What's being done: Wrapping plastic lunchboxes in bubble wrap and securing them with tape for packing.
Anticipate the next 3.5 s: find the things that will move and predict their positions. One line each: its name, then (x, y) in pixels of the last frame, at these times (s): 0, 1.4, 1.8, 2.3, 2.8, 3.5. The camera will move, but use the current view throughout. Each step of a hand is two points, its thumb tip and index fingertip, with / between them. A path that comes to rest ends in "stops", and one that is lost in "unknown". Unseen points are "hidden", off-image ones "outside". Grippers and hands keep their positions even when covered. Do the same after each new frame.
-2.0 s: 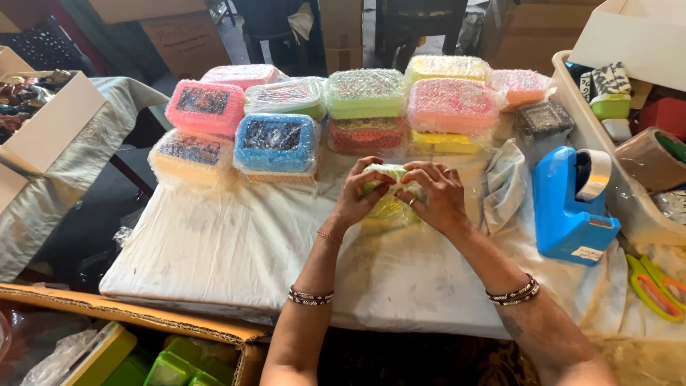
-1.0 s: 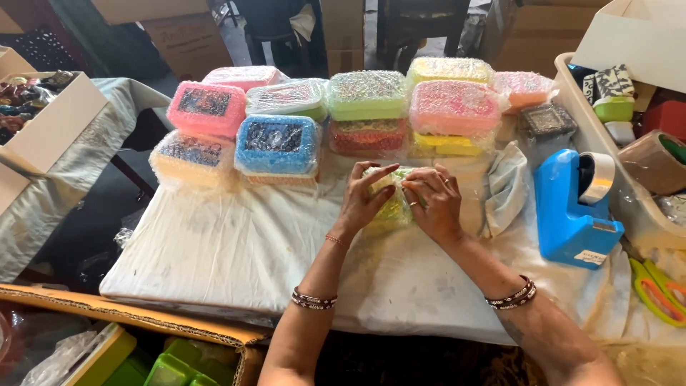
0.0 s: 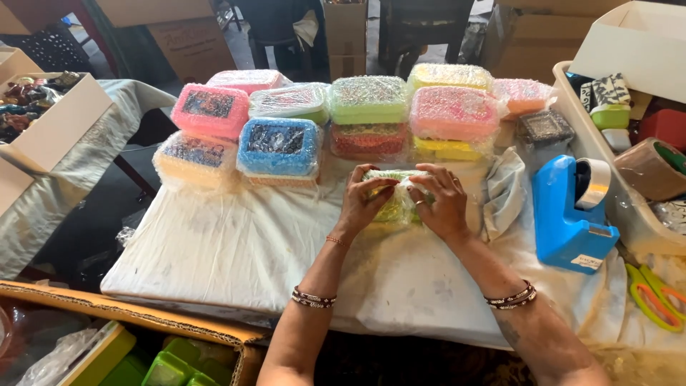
green lunchbox in bubble wrap: (397, 195) (409, 192) (406, 191) (403, 187) (400, 189) (410, 187)
left hand: (391, 191)/(394, 179) (397, 189)/(402, 178) (399, 186)/(375, 154) (402, 188)/(373, 155) (401, 186)/(374, 162) (396, 185)/(376, 165)
right hand: (412, 188)/(413, 177) (420, 174)/(437, 158) (409, 184)/(429, 163) (408, 187)/(431, 163) (408, 188)/(427, 164) (373, 231)/(388, 190)

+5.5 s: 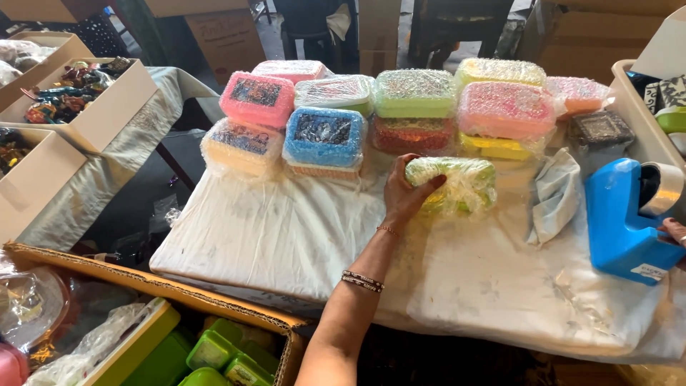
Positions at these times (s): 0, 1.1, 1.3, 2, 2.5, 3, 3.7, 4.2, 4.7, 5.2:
strip of clear tape: hidden hidden (649, 269) (682, 291) hidden hidden hidden hidden hidden hidden

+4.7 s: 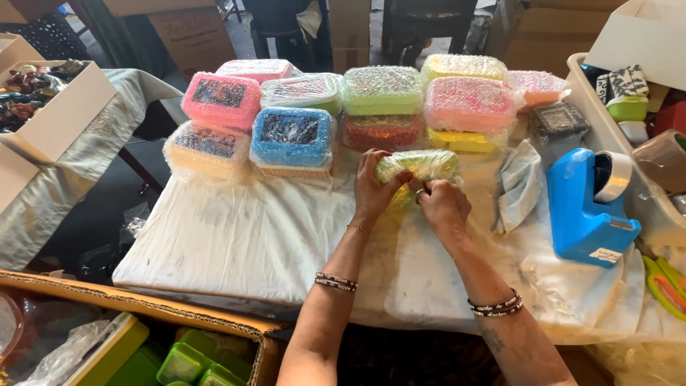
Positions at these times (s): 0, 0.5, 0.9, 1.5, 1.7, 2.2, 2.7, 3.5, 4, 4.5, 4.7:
green lunchbox in bubble wrap: (418, 176) (417, 175) (414, 171) (400, 160) (415, 162) (411, 167) (412, 154) (414, 181) stops
left hand: (410, 173)/(387, 155) (409, 172)/(385, 153) (407, 172)/(382, 153) (382, 161)/(364, 151) (392, 167)/(379, 159) (411, 178)/(397, 155) (377, 162)/(354, 142) (397, 171)/(391, 166) (399, 180)/(395, 164) (414, 185)/(396, 153) (414, 184)/(395, 154)
right hand: (413, 186)/(423, 194) (409, 192)/(429, 197) (415, 199)/(428, 201) (439, 169)/(444, 152) (437, 169)/(449, 152) (453, 165)/(453, 140) (434, 179)/(442, 150) (437, 187)/(435, 159) (430, 179)/(437, 162) (419, 182)/(425, 169) (424, 179)/(427, 173)

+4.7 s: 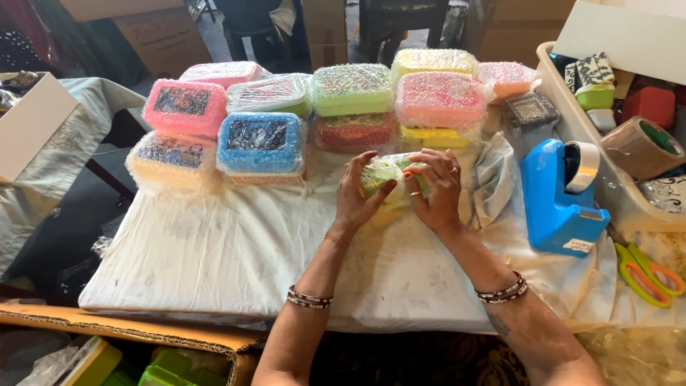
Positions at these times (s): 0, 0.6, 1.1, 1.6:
right hand: (404, 177)/(407, 171) (402, 178)/(406, 178) (391, 189)/(391, 185) (406, 176)/(393, 176)

